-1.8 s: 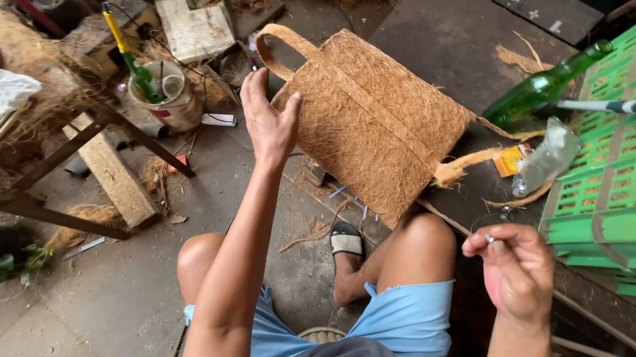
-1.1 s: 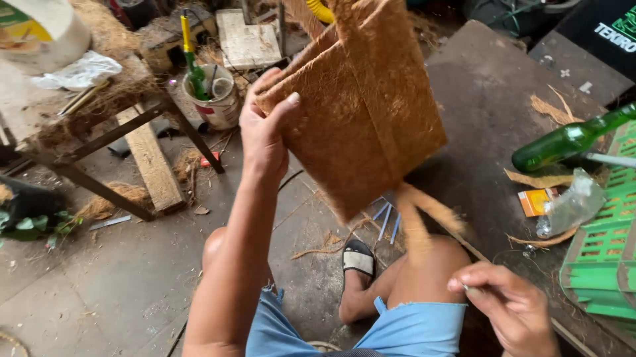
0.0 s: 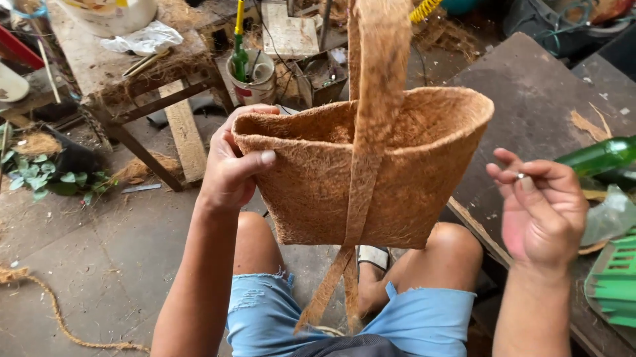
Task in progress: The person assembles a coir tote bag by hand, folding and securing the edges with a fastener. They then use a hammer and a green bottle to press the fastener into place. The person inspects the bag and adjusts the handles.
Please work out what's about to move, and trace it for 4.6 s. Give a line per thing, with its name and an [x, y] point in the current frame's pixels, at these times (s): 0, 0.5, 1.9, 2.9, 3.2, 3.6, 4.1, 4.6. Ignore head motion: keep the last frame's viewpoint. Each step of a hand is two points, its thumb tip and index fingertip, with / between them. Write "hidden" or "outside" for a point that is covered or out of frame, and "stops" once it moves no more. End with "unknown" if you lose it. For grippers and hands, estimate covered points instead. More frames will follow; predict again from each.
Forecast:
brown coir tote bag: [360, 174] [375, 185] [366, 192] [395, 199] [448, 236] [397, 249] [380, 279] [372, 295]
small silver metal fastener: [521, 177] [495, 174] [481, 171] hidden hidden hidden hidden hidden
left hand: [272, 159]/[271, 112] [307, 170]/[293, 118] [335, 174]/[338, 167] [385, 153]/[405, 169] [413, 166]/[414, 167] [406, 176]/[419, 174] [391, 200]/[413, 208] [381, 197]/[407, 172]
right hand: [519, 182]/[530, 168] [498, 180]/[502, 169] [480, 182]/[488, 162] [513, 242]/[500, 216] [549, 226]/[567, 214] [438, 266]/[447, 231] [537, 274]/[500, 229] [396, 221]/[377, 214]

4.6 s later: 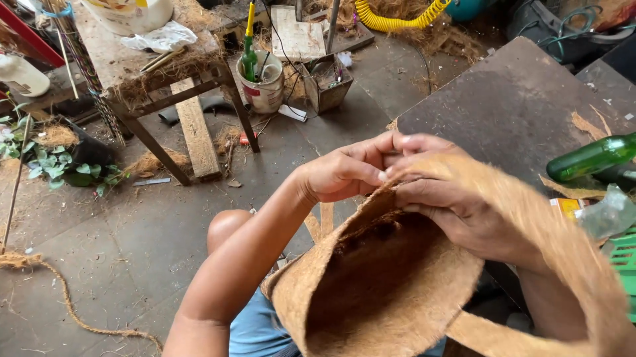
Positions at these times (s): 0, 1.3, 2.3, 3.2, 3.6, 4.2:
brown coir tote bag: [376, 273] [379, 192] [375, 206] [379, 209] [373, 211] [370, 213]
small silver metal fastener: hidden [396, 113] hidden hidden [378, 125] hidden
left hand: [386, 181]/[411, 159] [317, 131]/[360, 116] [328, 142]/[367, 117] [344, 129]/[358, 112] [341, 123]/[357, 121] [332, 132]/[359, 127]
right hand: [400, 204]/[382, 196] [403, 125]/[400, 117] [392, 109]/[392, 110] [401, 131]/[381, 122] [383, 130]/[385, 110] [393, 127]/[376, 131]

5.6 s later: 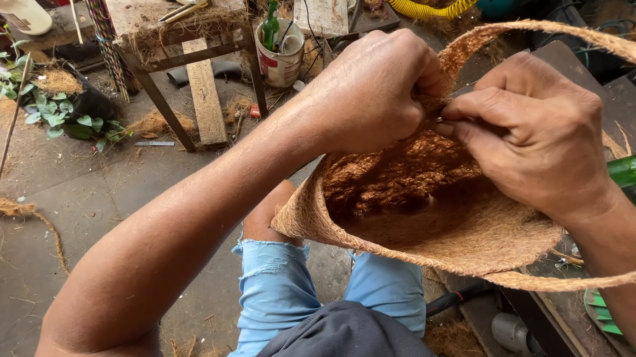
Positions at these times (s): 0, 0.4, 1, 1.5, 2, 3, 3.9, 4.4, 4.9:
brown coir tote bag: [415, 203] [415, 206] [418, 207] [420, 210] [422, 212] [419, 221] [417, 222] [416, 218] [419, 216]
left hand: [399, 110]/[395, 106] [399, 109]/[400, 111] [401, 111]/[415, 115] [404, 111]/[414, 114] [405, 104]/[406, 105] [405, 110]/[401, 93] [409, 114]/[400, 94] [395, 97]/[399, 104] [400, 105]/[404, 101]
right hand: [443, 114]/[445, 108] [449, 112]/[446, 111] [439, 109]/[446, 111] [448, 116]/[450, 97] [439, 114]/[442, 94] [456, 113]/[450, 97] [456, 116]/[457, 106] [456, 118]/[461, 109] [444, 118]/[453, 116]

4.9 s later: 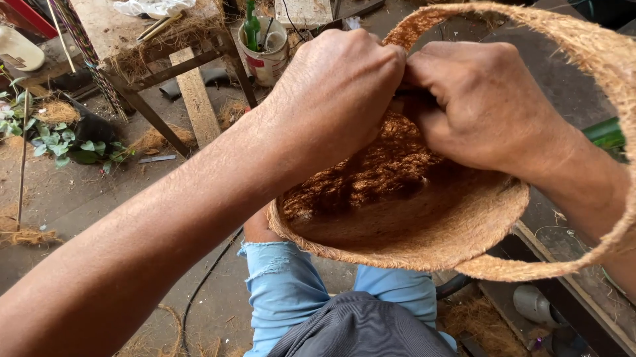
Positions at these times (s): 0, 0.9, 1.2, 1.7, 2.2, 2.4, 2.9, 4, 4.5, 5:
brown coir tote bag: [397, 200] [396, 196] [397, 196] [400, 192] [396, 194] [398, 191] [397, 188] [398, 195] [408, 214] [368, 185]
left hand: [364, 91]/[367, 86] [358, 95]/[371, 87] [358, 102]/[369, 93] [364, 101]/[365, 93] [349, 102]/[359, 91] [349, 103]/[355, 87] [357, 104]/[361, 103] [359, 104]/[367, 84] [397, 98]/[378, 104] [383, 183]/[387, 159]
right hand: [410, 98]/[418, 95] [417, 97]/[432, 99] [417, 98]/[433, 103] [414, 99]/[442, 105] [413, 98]/[416, 101] [407, 96]/[399, 91] [402, 104]/[399, 90] [418, 96]/[405, 90] [425, 98]/[417, 101] [430, 161]/[432, 152]

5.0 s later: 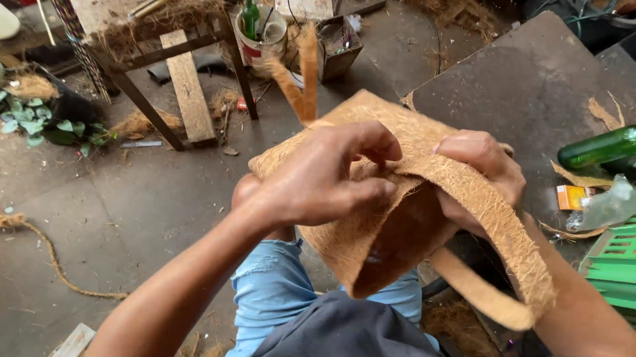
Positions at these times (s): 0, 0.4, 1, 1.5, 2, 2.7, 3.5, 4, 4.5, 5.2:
brown coir tote bag: [373, 188] [367, 199] [376, 207] [380, 205] [421, 194] [497, 218] [531, 122] [509, 109] [531, 110] [536, 91]
left hand: [391, 188]/[395, 163] [388, 197]/[390, 194] [400, 208]/[402, 198] [398, 218]/[416, 199] [416, 228]/[404, 213] [419, 287]/[418, 265] [494, 157]/[496, 155] [487, 159]/[492, 146] [512, 159]/[501, 157] [496, 142]/[499, 139]
right hand: [436, 167]/[439, 158] [436, 168]/[439, 165] [441, 178]/[442, 181] [432, 191]/[439, 187] [453, 221]/[430, 203] [437, 270]/[430, 273] [522, 166]/[512, 168] [519, 151]/[508, 151] [513, 147]/[527, 132] [496, 186]/[484, 180]

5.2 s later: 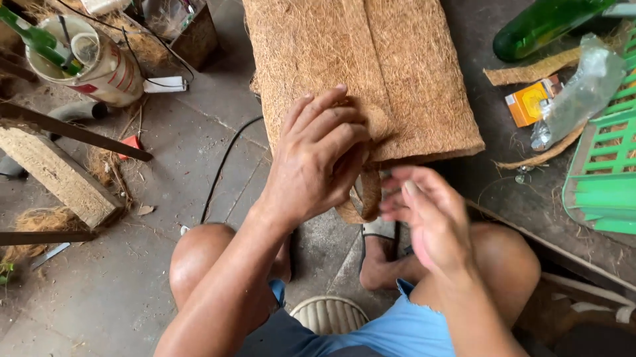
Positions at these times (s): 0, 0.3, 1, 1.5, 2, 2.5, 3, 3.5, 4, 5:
clear plastic bag of fasteners: [578, 91] [578, 91] [578, 91] [578, 91] [578, 91] [578, 91] [578, 91] [578, 91] [586, 98] [591, 81]
left hand: [367, 146]/[371, 137] [377, 148]/[370, 116] [376, 140]/[375, 118] [377, 141]/[376, 118] [378, 142]/[375, 120] [376, 141]/[375, 118] [371, 147]/[382, 101] [434, 151]/[437, 95] [528, 232]/[540, 220] [467, 212]/[464, 196]
right hand: [408, 186]/[395, 175] [400, 160]/[404, 180] [389, 158]/[392, 178] [387, 160]/[386, 174] [386, 160]/[396, 179] [392, 153]/[386, 167] [387, 153]/[389, 164] [541, 170]/[541, 154] [551, 149]/[559, 139] [558, 130]/[540, 129]

